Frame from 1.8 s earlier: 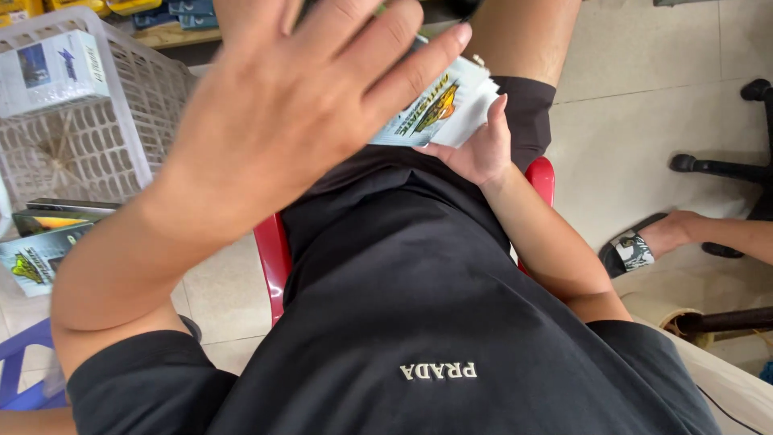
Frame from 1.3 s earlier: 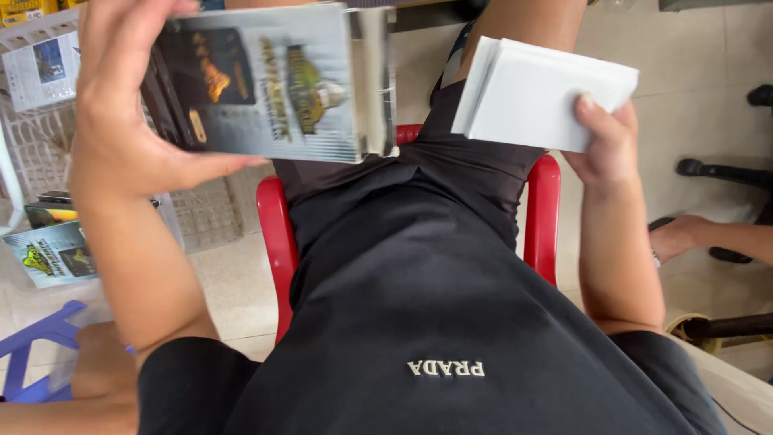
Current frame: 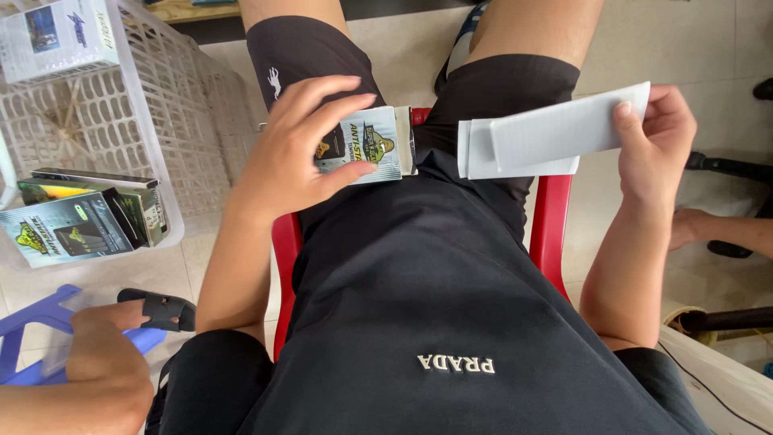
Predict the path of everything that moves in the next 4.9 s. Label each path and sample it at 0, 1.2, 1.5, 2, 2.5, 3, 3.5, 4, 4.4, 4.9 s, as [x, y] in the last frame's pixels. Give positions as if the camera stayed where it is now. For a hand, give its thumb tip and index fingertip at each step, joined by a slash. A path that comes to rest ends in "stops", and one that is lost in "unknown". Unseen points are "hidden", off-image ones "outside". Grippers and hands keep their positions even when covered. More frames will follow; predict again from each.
anti-static screen protector box: [356, 145] [307, 162] stops
white protective sleeve: [568, 127] [470, 170] [471, 171] [445, 108] [397, 57] [336, 11] [342, 21] [353, 18] [385, 36] [415, 48]
black glass screen protector: hidden hidden hidden [551, 144] [453, 97] [400, 53] [400, 60] [409, 60] [428, 75] [453, 106]
left hand: [378, 171]/[368, 97] [479, 216]/[508, 161] [479, 216]/[490, 177] [462, 125]/[495, 107] [404, 78]/[484, 93] [333, 33]/[440, 31] [345, 40]/[407, 34] [356, 38]/[419, 31] [386, 52]/[449, 57] [420, 65]/[490, 102]
right hand: [620, 106]/[627, 108] [526, 136]/[542, 121] [532, 153]/[535, 136] [695, 58]/[687, 62] [500, 113]/[519, 52] [378, 223]/[351, 168] [398, 221]/[358, 144] [425, 217]/[365, 128] [472, 162]/[399, 74] [525, 94]/[452, 6]

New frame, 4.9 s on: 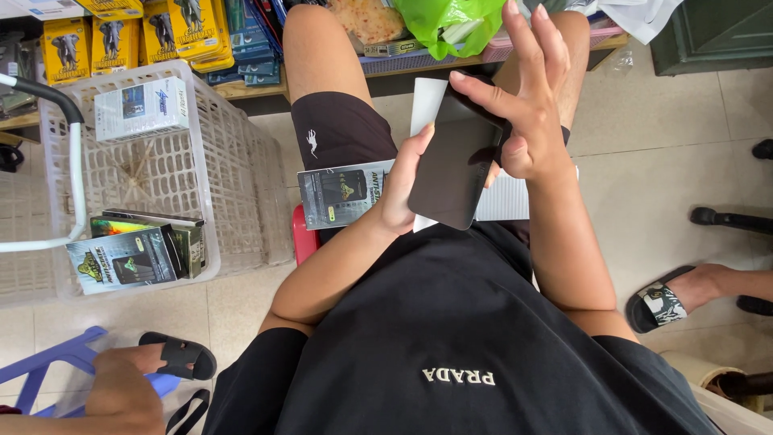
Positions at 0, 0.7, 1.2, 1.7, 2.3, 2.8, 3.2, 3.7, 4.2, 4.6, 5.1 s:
white protective sleeve: [424, 111] [463, 159] [455, 157] [469, 157] [455, 152] [452, 160] [446, 166] [446, 159] [446, 154] [444, 152] [453, 154]
black glass screen protector: [457, 155] [508, 156] [639, 133] [578, 119] [531, 108] [493, 121] [474, 136] [468, 139] hidden hidden hidden
left hand: [428, 123]/[487, 152] [474, 163]/[495, 145] [445, 155]/[455, 138] [459, 161]/[460, 147] [457, 157]/[461, 143] [462, 164]/[460, 152] [460, 166]/[458, 157] [460, 161]/[460, 143] [457, 156]/[460, 134] [456, 155]/[459, 135] [460, 149]/[460, 134]
right hand: [513, 144]/[453, 80] [522, 144]/[528, 121] [749, 127]/[733, 117] [614, 96]/[676, 70] [567, 98]/[603, 67] [520, 123]/[541, 108] [481, 149]/[499, 133] [476, 159]/[490, 106] [467, 166]/[477, 147] [468, 164]/[472, 149] [476, 151]/[482, 127]

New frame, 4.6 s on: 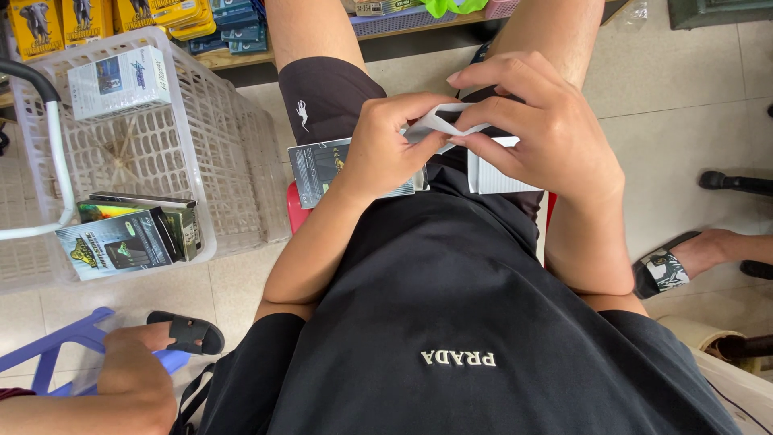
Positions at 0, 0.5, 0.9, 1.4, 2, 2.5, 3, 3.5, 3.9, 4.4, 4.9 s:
anti-static screen protector box: [324, 169] [324, 169] [324, 169] [359, 161] [377, 153] [381, 153] [389, 156] [408, 160] [401, 156] [403, 155] [353, 165]
white protective sleeve: [440, 127] [449, 128] [464, 139] [481, 103] [491, 129] [466, 142] [484, 166] hidden hidden hidden hidden
white protective sleeve: hidden hidden hidden hidden hidden hidden hidden hidden [522, 161] [525, 157] [457, 153]
left hand: [453, 130]/[456, 107] [456, 123]/[457, 106] [456, 123]/[458, 103] [377, 194]/[388, 131] [397, 179]/[377, 132] [401, 177]/[363, 102] [402, 175]/[384, 108] [409, 191]/[407, 110] [411, 197]/[405, 108] [419, 185]/[415, 120] [465, 164]/[467, 137]
right hand: [466, 139]/[470, 123] [474, 124]/[480, 97] [476, 128]/[482, 106] [516, 97]/[530, 82] [520, 128]/[568, 111] [489, 148]/[523, 136] [516, 165]/[538, 158] [519, 124]/[519, 106] [500, 174]/[507, 135] [510, 136]/[517, 129] [492, 147]/[505, 135]

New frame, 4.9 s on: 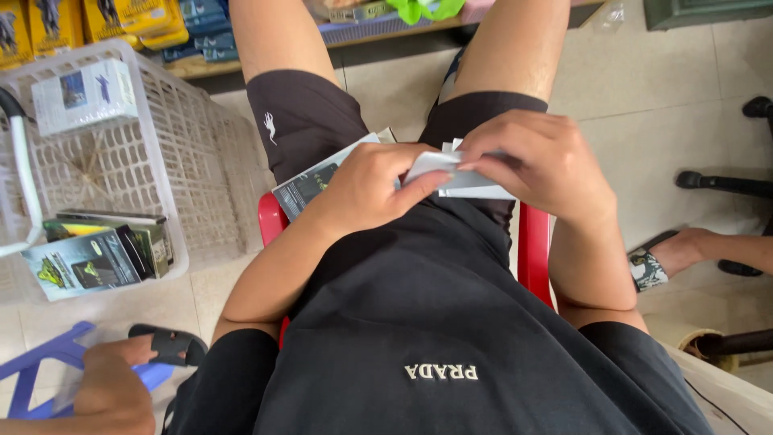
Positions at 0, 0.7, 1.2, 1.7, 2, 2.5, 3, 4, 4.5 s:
white protective sleeve: [435, 169] [442, 209] [456, 198] [447, 184] [434, 135] [395, 110] [318, 76] [346, 82] [394, 103]
black glass screen protector: hidden hidden hidden [576, 160] [519, 184] [433, 141] [371, 103] [388, 110] [423, 139]
left hand: [443, 180]/[445, 154] [432, 256]/[476, 228] [446, 249]/[481, 201] [438, 214]/[464, 179] [418, 165]/[470, 147] [380, 140]/[464, 147] [308, 100]/[402, 76] [342, 97]/[406, 83] [387, 120]/[450, 145]
right hand: [468, 163]/[480, 152] [473, 191]/[501, 158] [505, 173]/[494, 171] [679, 122]/[658, 117] [595, 106]/[576, 110] [494, 118]/[491, 58] [381, 261]/[332, 203] [424, 196]/[355, 131] [492, 101]/[433, 31]

